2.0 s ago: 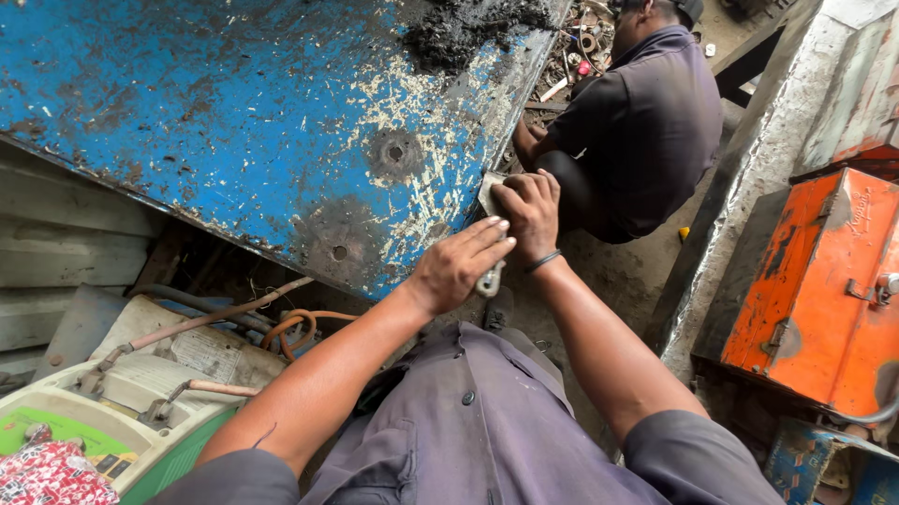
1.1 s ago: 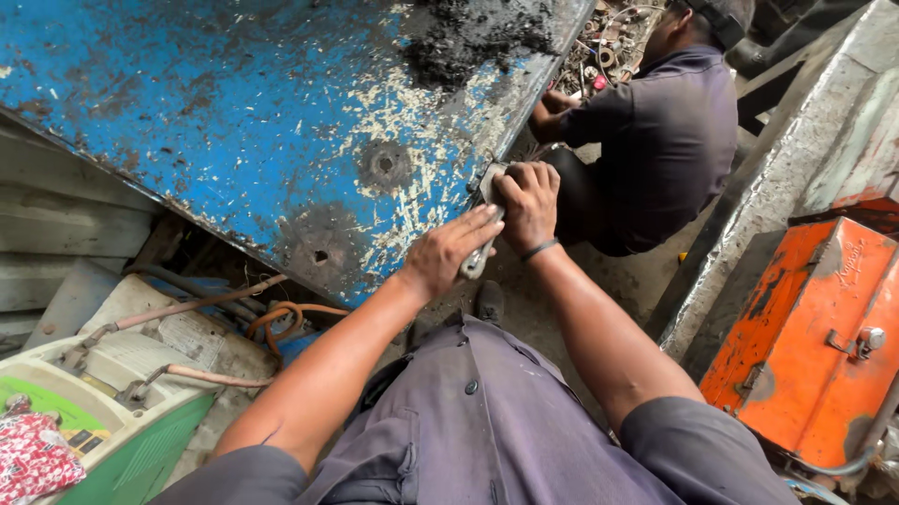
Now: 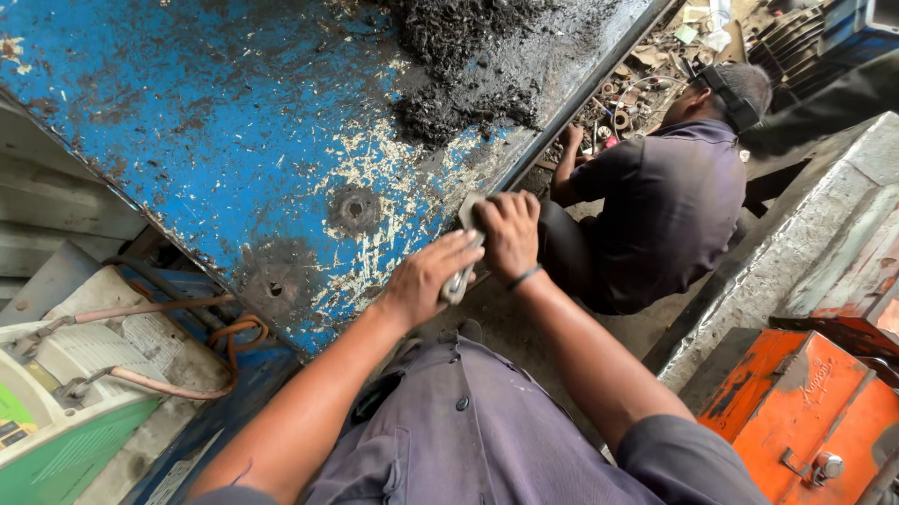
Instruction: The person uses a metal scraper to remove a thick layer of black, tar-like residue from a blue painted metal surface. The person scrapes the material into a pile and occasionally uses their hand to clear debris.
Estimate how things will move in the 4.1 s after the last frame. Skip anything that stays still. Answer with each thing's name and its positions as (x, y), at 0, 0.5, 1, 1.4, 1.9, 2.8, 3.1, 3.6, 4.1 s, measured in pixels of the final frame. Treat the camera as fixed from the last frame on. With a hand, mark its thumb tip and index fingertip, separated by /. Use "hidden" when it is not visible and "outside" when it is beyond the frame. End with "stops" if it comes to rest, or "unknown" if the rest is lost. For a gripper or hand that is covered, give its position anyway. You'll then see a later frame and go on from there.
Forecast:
metal scraper: (465, 247) (410, 253) (409, 218) (419, 195) (476, 85) (420, 200) (460, 142) (461, 156) (446, 179)
pile of black tar-like residue: (461, 77) (461, 77) (461, 77) (461, 77) (514, 4) (490, 42) (464, 39) (502, 14) (502, 14)
left hand: (472, 273)/(481, 246) (409, 273)/(403, 247) (370, 245)/(376, 236) (384, 195)/(389, 195) (468, 51)/(470, 50) (384, 189)/(394, 194) (431, 138)/(438, 142) (448, 140)/(450, 148) (422, 187)/(424, 186)
right hand: (481, 218)/(479, 204) (409, 246)/(394, 214) (405, 234)/(397, 222) (431, 193)/(416, 184) (465, 116)/(459, 108) (414, 212)/(407, 202) (444, 168)/(440, 148) (444, 192)/(439, 178) (445, 199)/(435, 189)

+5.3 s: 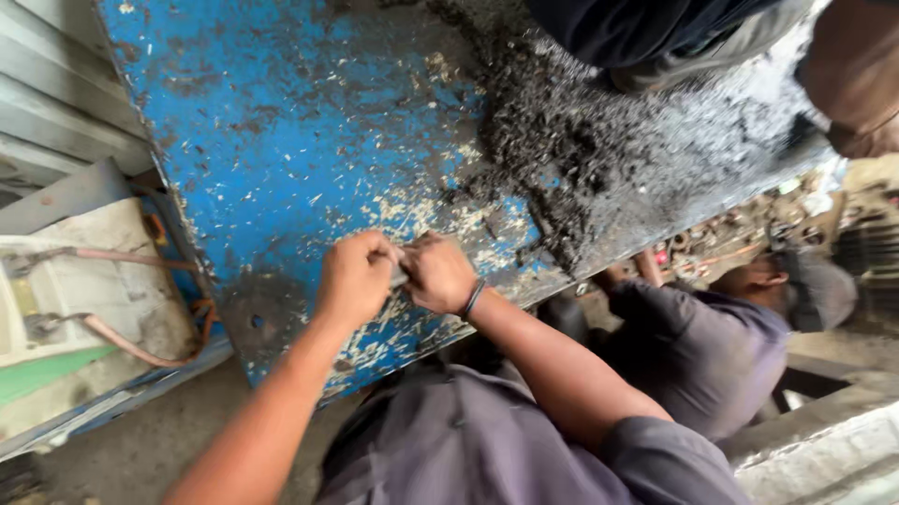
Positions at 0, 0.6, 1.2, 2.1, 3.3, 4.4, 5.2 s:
metal scraper: (414, 267) (476, 243) (449, 249) (416, 216) (416, 241) (468, 210) (428, 222)
pile of black tar-like residue: (548, 147) (548, 147) (548, 147) (548, 147) (548, 147) (538, 136) (523, 148)
left hand: (407, 247)/(403, 254) (441, 229)/(444, 234) (429, 233)/(434, 237) (385, 195)/(385, 206) (390, 213)/(399, 225) (440, 187)/(439, 200) (402, 200)/(413, 203)
right hand: (419, 281)/(416, 269) (459, 267)/(456, 257) (440, 261)/(431, 246) (418, 230)/(411, 219) (411, 250)/(411, 243) (463, 218)/(457, 207) (412, 229)/(405, 217)

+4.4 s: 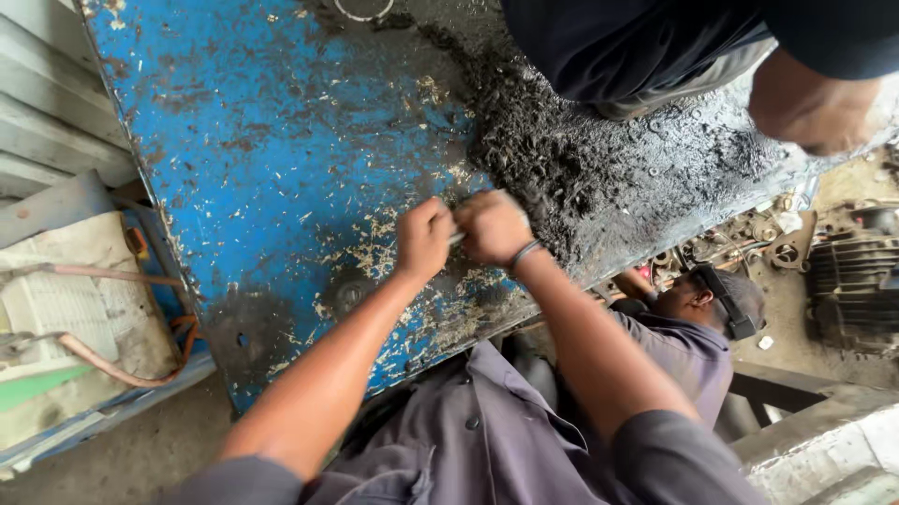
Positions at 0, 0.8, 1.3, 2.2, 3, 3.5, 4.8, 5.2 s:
metal scraper: (472, 230) (435, 245) (497, 195) (441, 293) (488, 262) (499, 258) (525, 226) (542, 235)
pile of black tar-like residue: (541, 161) (526, 173) (543, 141) (602, 135) stops
left hand: (444, 210)/(444, 223) (411, 226)/(422, 228) (484, 188)/(472, 192) (423, 277)/(422, 277) (477, 263)/(477, 258) (486, 248)/(492, 252) (505, 218)/(516, 222) (523, 242)/(535, 239)
right hand: (467, 238)/(461, 227) (418, 251)/(411, 240) (493, 207)/(488, 199) (437, 302)/(436, 290) (469, 274)/(466, 258) (479, 262)/(474, 245) (513, 229)/(509, 215) (523, 250)/(524, 234)

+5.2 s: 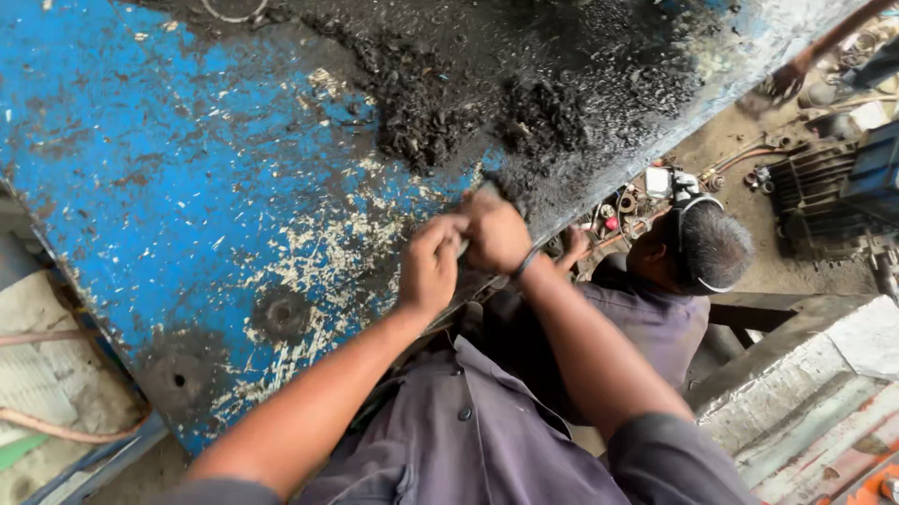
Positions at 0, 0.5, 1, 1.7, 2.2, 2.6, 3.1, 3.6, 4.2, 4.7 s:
metal scraper: (472, 224) (498, 181) (410, 302) (450, 266) (478, 273) (513, 230) (551, 210) (605, 114) (578, 189) (580, 196)
pile of black tar-like residue: (478, 119) (485, 127) (490, 119) (490, 119) (490, 119) (490, 119) (490, 119) (507, 109) (551, 101) (551, 101)
left hand: (449, 237)/(463, 231) (501, 146)/(501, 144) (380, 330)/(385, 326) (437, 281)/(436, 281) (463, 301)/(460, 297) (512, 230)/(502, 236) (553, 200)/(542, 207) (617, 90)/(591, 101) (580, 189)/(572, 188) (575, 217)/(568, 219)
right hand: (460, 241)/(457, 224) (472, 181)/(474, 167) (394, 323)/(385, 305) (437, 280)/(441, 270) (459, 291)/(461, 283) (487, 235)/(491, 222) (523, 209)/(531, 207) (575, 122)/(585, 120) (556, 189)/(565, 182) (555, 212)/(565, 209)

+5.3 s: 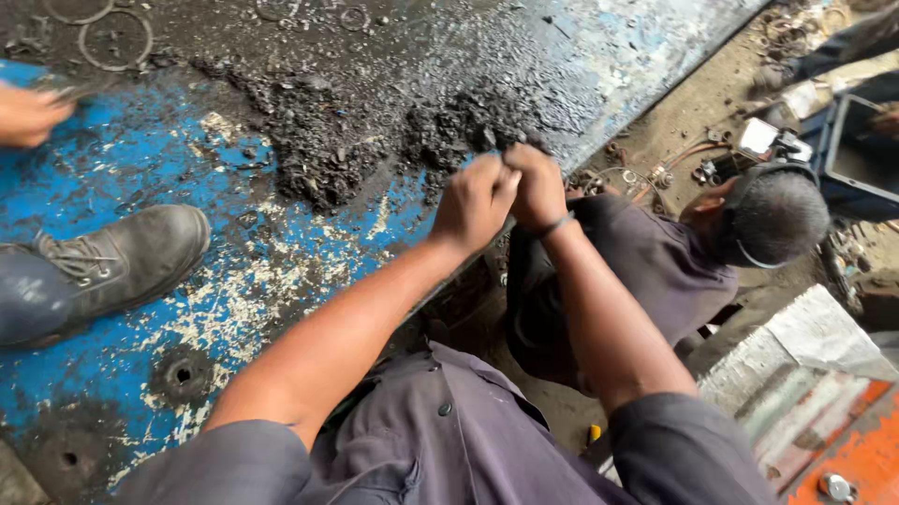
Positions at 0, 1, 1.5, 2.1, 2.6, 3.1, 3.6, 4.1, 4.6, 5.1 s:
metal scraper: (515, 171) (387, 317) (370, 328) (416, 234) (407, 226) (370, 194) (362, 125) (345, 141) (363, 156) (367, 154)
pile of black tar-like residue: (400, 137) (397, 133) (397, 133) (397, 133) (397, 133) (397, 133) (394, 124) (380, 126) (380, 121) (388, 129)
left hand: (516, 181)/(498, 189) (320, 260)/(314, 257) (292, 293)/(290, 275) (281, 302)/(280, 283) (278, 297)/(281, 279) (288, 295)/(283, 274) (287, 297)/(288, 285) (286, 297)/(285, 282) (282, 300)/(284, 288) (294, 301)/(288, 283)
right hand: (496, 182)/(504, 179) (399, 303)/(395, 295) (373, 311)/(372, 305) (396, 236)/(395, 237) (388, 241)/(389, 235) (347, 191)/(345, 184) (354, 141)/(346, 145) (323, 153)/(326, 148) (347, 169)/(346, 161) (352, 161)/(350, 164)

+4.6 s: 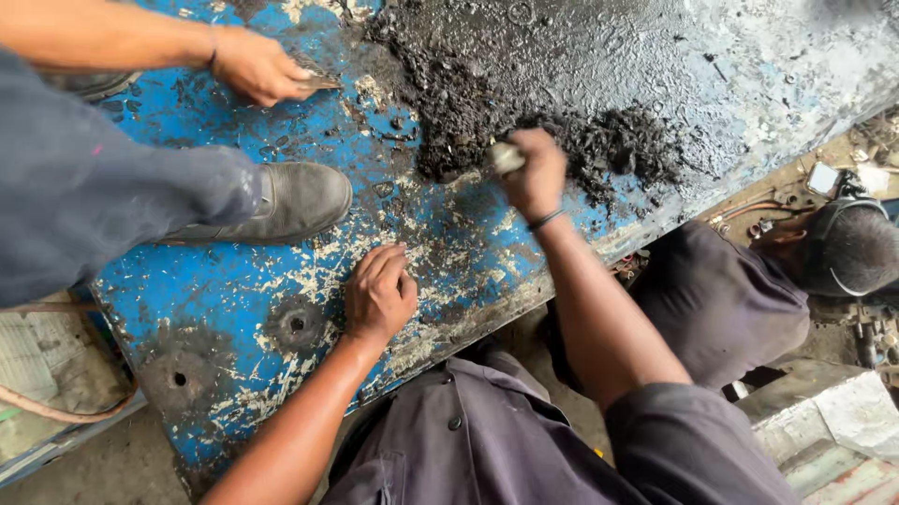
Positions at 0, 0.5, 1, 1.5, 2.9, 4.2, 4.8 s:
metal scraper: (508, 157) (506, 155) (460, 204) (506, 173) (481, 208) (610, 159) (517, 217)
left hand: (398, 270)/(402, 260) (405, 275)/(404, 256) (415, 276)/(411, 246) (411, 275)/(406, 252) (453, 265)/(445, 230) (447, 259)/(445, 233) (449, 258)/(448, 231)
right hand: (488, 165)/(491, 157) (490, 158)/(487, 160) (468, 197)/(462, 191) (503, 170)/(501, 165) (497, 186)/(496, 194) (599, 149)/(590, 161) (527, 202)/(523, 196)

